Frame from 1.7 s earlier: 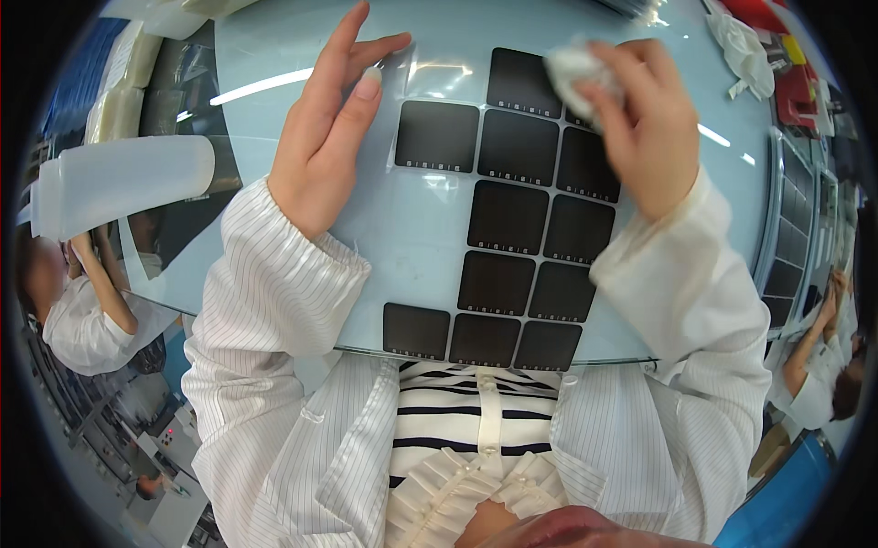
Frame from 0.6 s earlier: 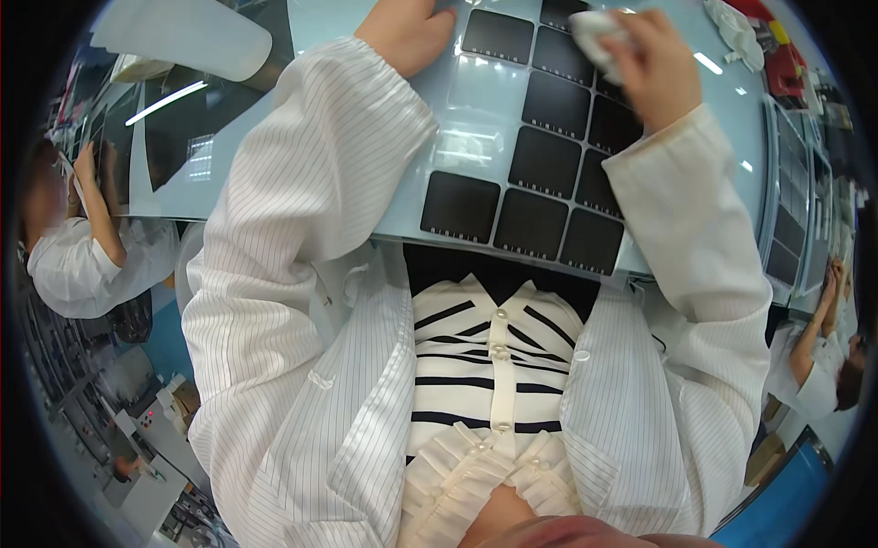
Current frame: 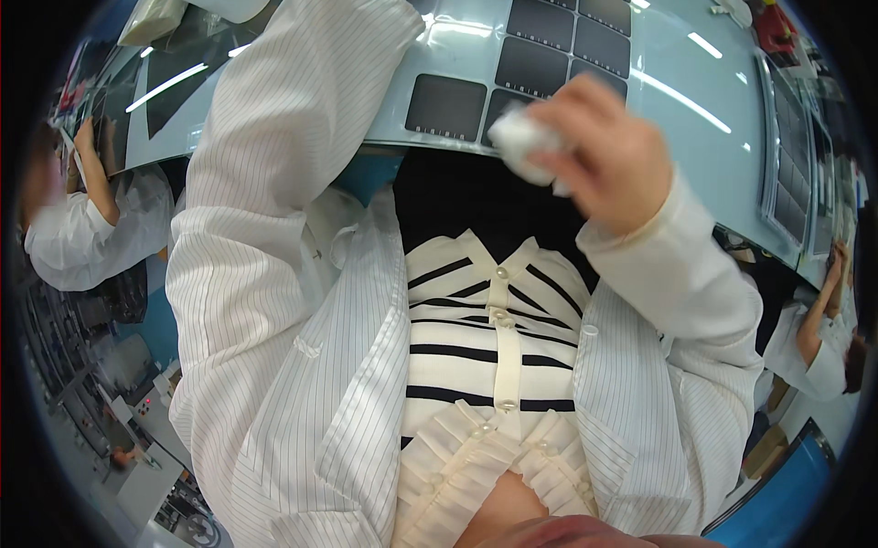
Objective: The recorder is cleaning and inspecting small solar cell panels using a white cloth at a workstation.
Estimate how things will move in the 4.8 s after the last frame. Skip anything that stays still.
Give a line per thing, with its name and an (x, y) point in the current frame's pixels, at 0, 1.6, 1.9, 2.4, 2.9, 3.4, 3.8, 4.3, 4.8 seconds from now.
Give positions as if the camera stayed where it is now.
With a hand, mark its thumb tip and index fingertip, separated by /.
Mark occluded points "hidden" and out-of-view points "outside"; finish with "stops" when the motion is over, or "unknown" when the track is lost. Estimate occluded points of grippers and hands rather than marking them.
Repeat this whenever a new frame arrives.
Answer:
white wiping cloth: (524, 142) (623, 42) (676, 57) (746, 89) stops
clear sheet partly filled with dark panels: (539, 25) (539, 25) (539, 25) (539, 25) (557, 32) (499, 43) (303, 48) (227, 35) (225, 26)
left hand: outside (406, 117)/(418, 83) (398, 78)/(409, 56) (273, 7)/(203, 32) outside (385, 90)/(353, 0) (343, 190)/(367, 99) (249, 116)/(268, 49) (278, 103)/(261, 65)
right hand: (560, 133)/(556, 101) (630, 28)/(619, 0) (708, 117)/(731, 63) (643, 139)/(669, 69) (638, 129)/(664, 63) (587, 155)/(597, 74) (388, 96)/(388, 15) unknown

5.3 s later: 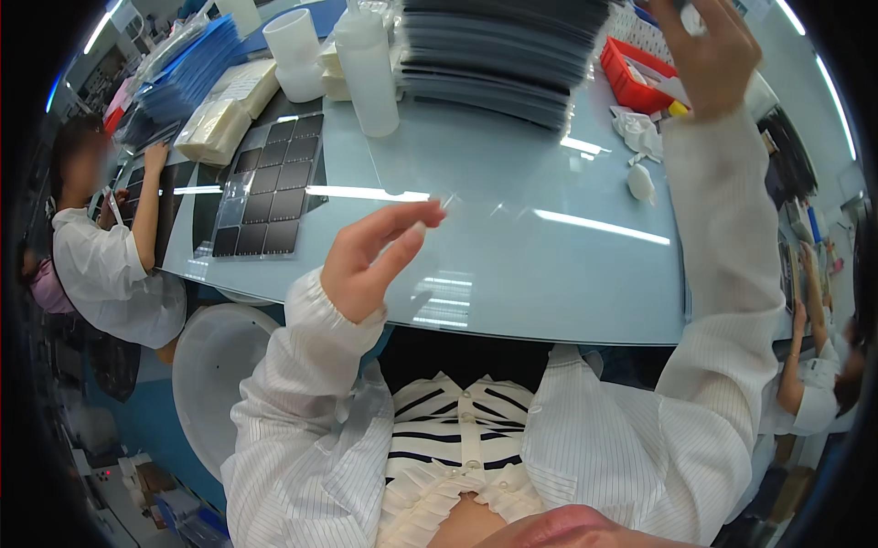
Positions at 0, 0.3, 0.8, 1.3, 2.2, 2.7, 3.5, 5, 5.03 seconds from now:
clear sheet full of dark panels: hidden (499, 225) (489, 330) (513, 309) (531, 324) (513, 314) (494, 319) (484, 277) (484, 276)
left hand: (416, 233)/(432, 201) (373, 166)/(459, 157) (433, 309)/(463, 260) (435, 268)/(448, 262) (441, 298)/(444, 291) (405, 288)/(403, 286) (385, 296)/(399, 283) (402, 290)/(408, 283) (403, 287)/(409, 280)
right hand: outside (497, 347)/(512, 365) (606, 263)/(601, 223) (627, 255)/(612, 260) (649, 278)/(635, 259) (620, 278)/(614, 286) (594, 294)/(596, 300) (634, 223)/(628, 195) (631, 223)/(628, 192)

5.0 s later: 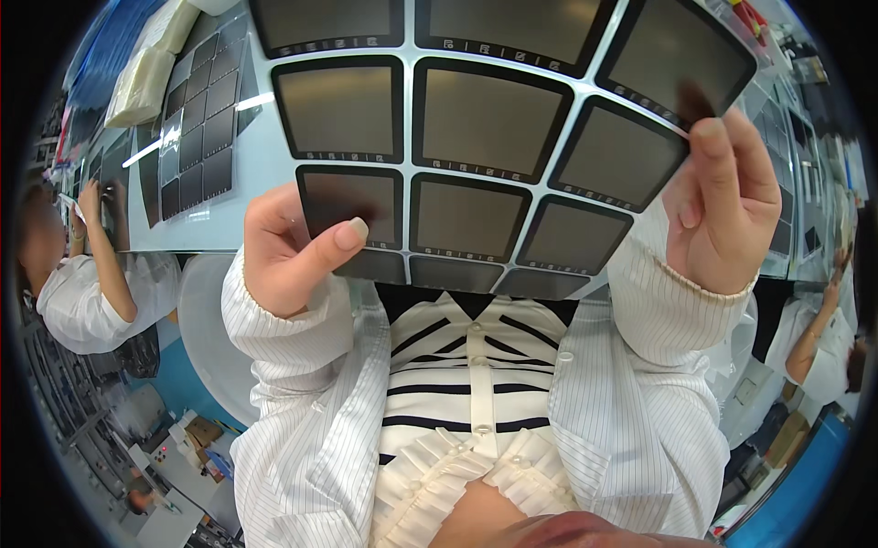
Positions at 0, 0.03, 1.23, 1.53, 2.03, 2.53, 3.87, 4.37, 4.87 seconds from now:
clear sheet full of dark panels: (469, 212) (470, 212) (550, 228) (566, 227) (623, 167) (594, 150) (531, 97) (536, 63) (568, 55)
left hand: (354, 236)/(365, 217) (355, 232)/(365, 212) (442, 283)/(462, 250) (462, 279)/(474, 251) (473, 270)/(469, 258) (443, 251)/(451, 242) (340, 217)/(374, 186) (339, 206)/(354, 215) (378, 210)/(389, 221)
right hand: (714, 140)/(705, 90) (711, 138)/(706, 85) (735, 152)/(728, 114) (741, 153)/(732, 117) (781, 118)/(769, 86) (780, 86)/(762, 44) unknown

